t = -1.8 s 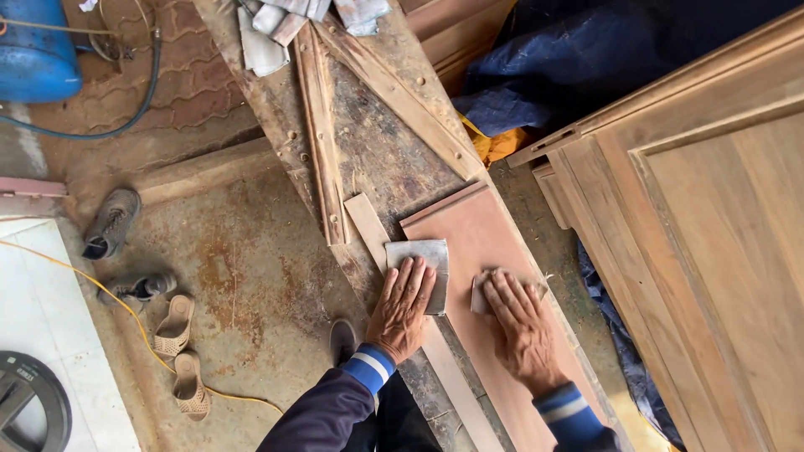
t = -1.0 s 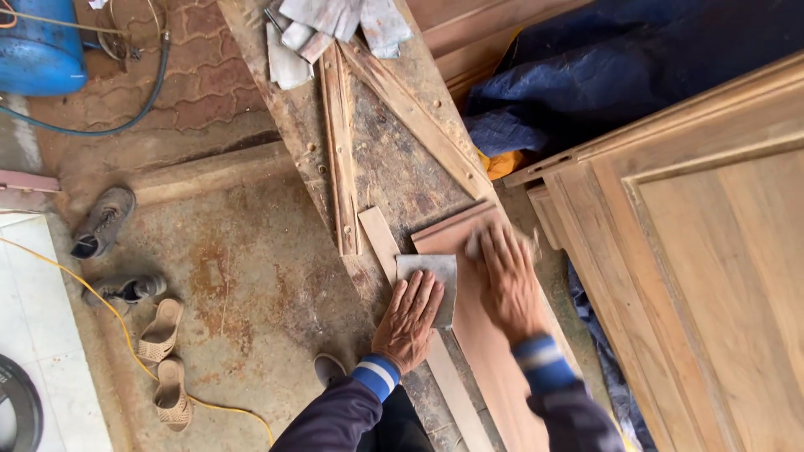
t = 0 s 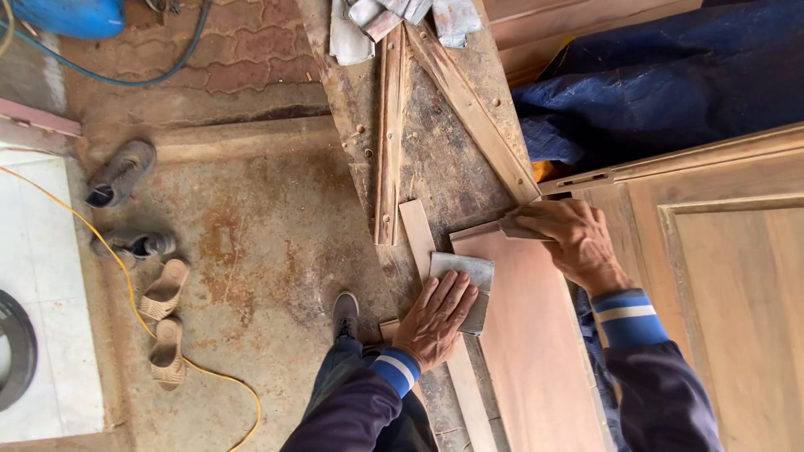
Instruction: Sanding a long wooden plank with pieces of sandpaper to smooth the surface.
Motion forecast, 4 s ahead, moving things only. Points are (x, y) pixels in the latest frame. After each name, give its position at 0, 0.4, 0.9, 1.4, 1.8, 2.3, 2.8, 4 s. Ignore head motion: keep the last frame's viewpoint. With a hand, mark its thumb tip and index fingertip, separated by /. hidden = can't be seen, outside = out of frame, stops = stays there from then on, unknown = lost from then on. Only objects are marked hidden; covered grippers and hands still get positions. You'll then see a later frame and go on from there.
worn brown sandpaper: (528, 223) (521, 221) (534, 223) (465, 242) (463, 242) (623, 223) (461, 240) (554, 337)
right hand: (532, 232)/(510, 222) (529, 229)/(516, 217) (518, 253)/(511, 231) (466, 257)/(455, 246) (482, 256)/(468, 236) (605, 229)/(586, 225) (488, 263)/(459, 242) (549, 356)/(546, 319)

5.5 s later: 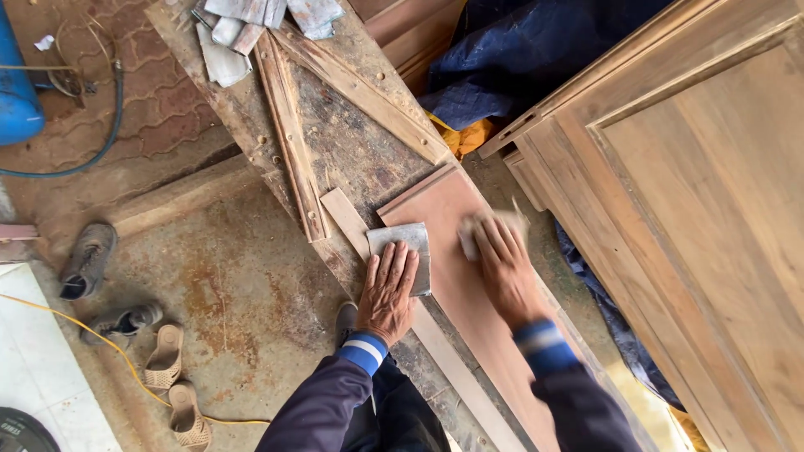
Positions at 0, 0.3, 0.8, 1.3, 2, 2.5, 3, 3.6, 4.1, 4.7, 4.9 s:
light gray folded sandpaper: (401, 255) (401, 253) (403, 249) (434, 187) (443, 185) (483, 197) (465, 205) (446, 197) stops
worn brown sandpaper: (487, 235) (572, 354) (507, 275) (539, 358) (453, 304) (529, 391) (484, 383) (440, 307) (426, 286) (440, 297) (440, 296)
long reddish wooden plank: (534, 364) (534, 364) (534, 364) (534, 364) (565, 388) (568, 400) (535, 412) stops
left hand: (414, 294)/(412, 249) (415, 294)/(412, 248) (415, 293)/(415, 247) (444, 207)/(446, 195) (447, 201)/(437, 204) (487, 216)/(496, 199) (465, 229)/(471, 219) (443, 223)/(455, 204) stops
right hand: (486, 258)/(482, 225) (563, 374)/(566, 341) (500, 297)/(510, 265) (517, 364)/(543, 350) (427, 312)/(447, 284) (503, 392)/(525, 374) (456, 390)/(484, 366) (410, 324)/(423, 287) (405, 308)/(418, 273) (414, 314)/(427, 280) (412, 310)/(430, 278)

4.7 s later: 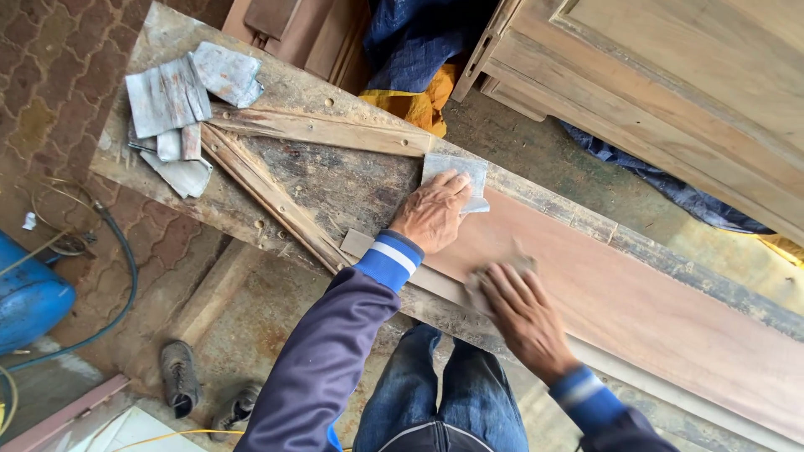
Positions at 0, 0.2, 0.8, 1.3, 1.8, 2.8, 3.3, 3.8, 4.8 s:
light gray folded sandpaper: (455, 183) (455, 182) (475, 244) (474, 272) (542, 284) (546, 289) stops
worn brown sandpaper: (498, 281) (496, 278) (688, 353) outside (694, 332) (711, 320) (741, 335) (634, 283) (433, 199)
left hand: (462, 211)/(466, 184) (464, 211)/(465, 184) (485, 267)/(493, 237) (515, 284)/(497, 260) (571, 301)/(552, 277) (577, 306)/(557, 279) (572, 306)/(555, 280) (575, 315)/(555, 286) (578, 312)/(556, 283)
right hand: (482, 308)/(478, 272) (477, 304)/(478, 267) (669, 369)/(679, 340) (798, 417)/outside (682, 352)/(696, 321) (687, 333)/(702, 303) (715, 353)/(722, 322) (633, 297)/(614, 272) (442, 221)/(423, 195)

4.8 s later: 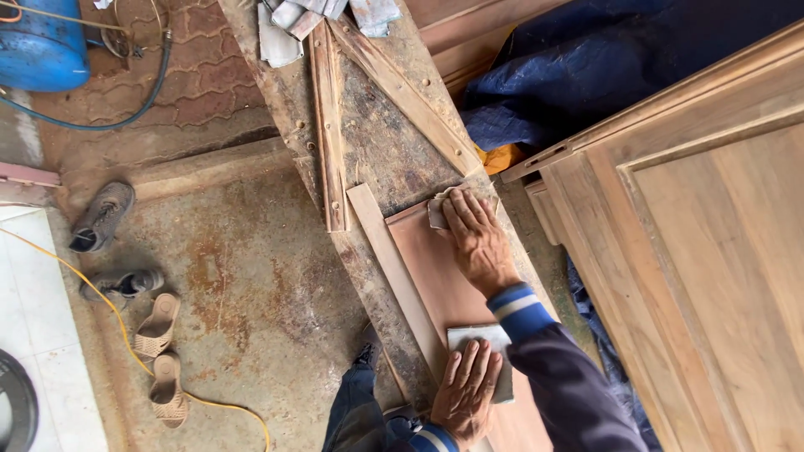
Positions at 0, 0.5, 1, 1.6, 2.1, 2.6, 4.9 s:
light gray folded sandpaper: (480, 358) (482, 360) (482, 361) (482, 361) (480, 360) (480, 348) (459, 336)
worn brown sandpaper: (454, 208) (452, 209) (458, 225) (469, 221) (487, 263) (570, 406) outside
left hand: (493, 395)/(493, 356) (494, 393)/(495, 354) (494, 393)/(495, 355) (494, 396)/(496, 355) (492, 394)/(495, 355) (487, 383)/(494, 345) (463, 330)/(453, 307)
right hand: (447, 231)/(448, 200) (445, 233)/(449, 203) (446, 249)/(450, 216) (453, 240)/(461, 208) (470, 278)/(478, 247) (553, 425)/(566, 396) outside

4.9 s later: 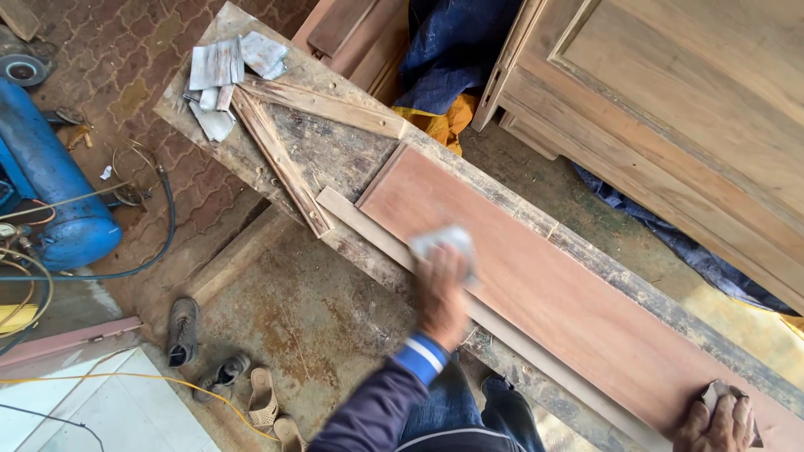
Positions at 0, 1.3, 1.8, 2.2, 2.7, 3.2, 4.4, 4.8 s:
light gray folded sandpaper: (443, 254) (390, 175) (389, 171) (389, 170) (388, 170) (390, 169) (469, 219) (563, 290)
worn brown sandpaper: (726, 406) (440, 236) (407, 210) (436, 246) (479, 273) (478, 255) (731, 402) outside
left hand: (437, 244)/(433, 235) (401, 186)/(401, 173) (396, 173)/(394, 168) (394, 171)/(394, 167) (395, 172)/(393, 165) (395, 176)/(393, 164) (494, 255)/(487, 222) (582, 329)/(590, 298)
right hand: (691, 400)/(711, 390) (424, 262)/(427, 231) (387, 239)/(389, 209) (422, 268)/(421, 236) (461, 291)/(460, 259) (462, 277)/(462, 244) (702, 400)/(729, 387) outside/(801, 450)

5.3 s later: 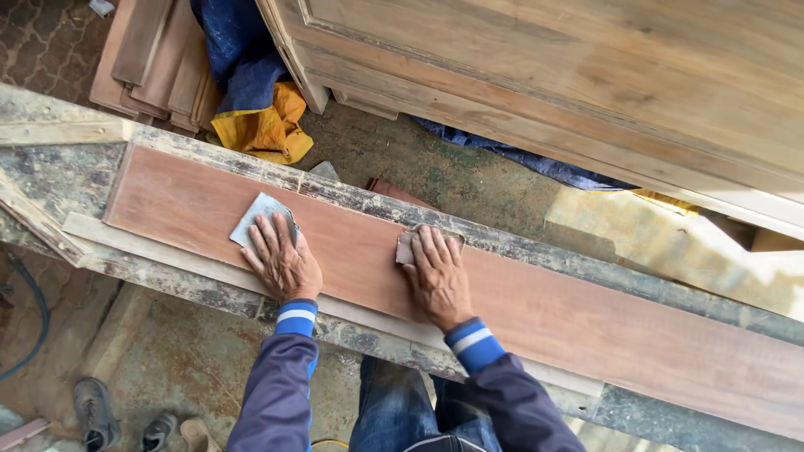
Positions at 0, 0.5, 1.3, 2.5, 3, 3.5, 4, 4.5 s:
light gray folded sandpaper: (265, 223) (267, 218) (270, 216) (270, 216) (333, 223) (431, 244) (602, 294) (469, 250)
worn brown sandpaper: (426, 247) (434, 243) (481, 261) (505, 263) (481, 286) (719, 339) (724, 338) (618, 296)
left hand: (300, 232)/(276, 212) (300, 237)/(285, 211) (300, 237)/(286, 211) (302, 235)/(287, 210) (369, 240)/(349, 212) (464, 284)/(470, 249) (585, 317)/(619, 295) (481, 287)/(489, 248)
right hand: (415, 267)/(422, 233) (424, 260)/(442, 231) (455, 265)/(470, 244) (486, 271)/(502, 249) (469, 299)/(484, 273) (689, 336)/(716, 327) (690, 337)/(721, 326) (595, 306)/(617, 281)

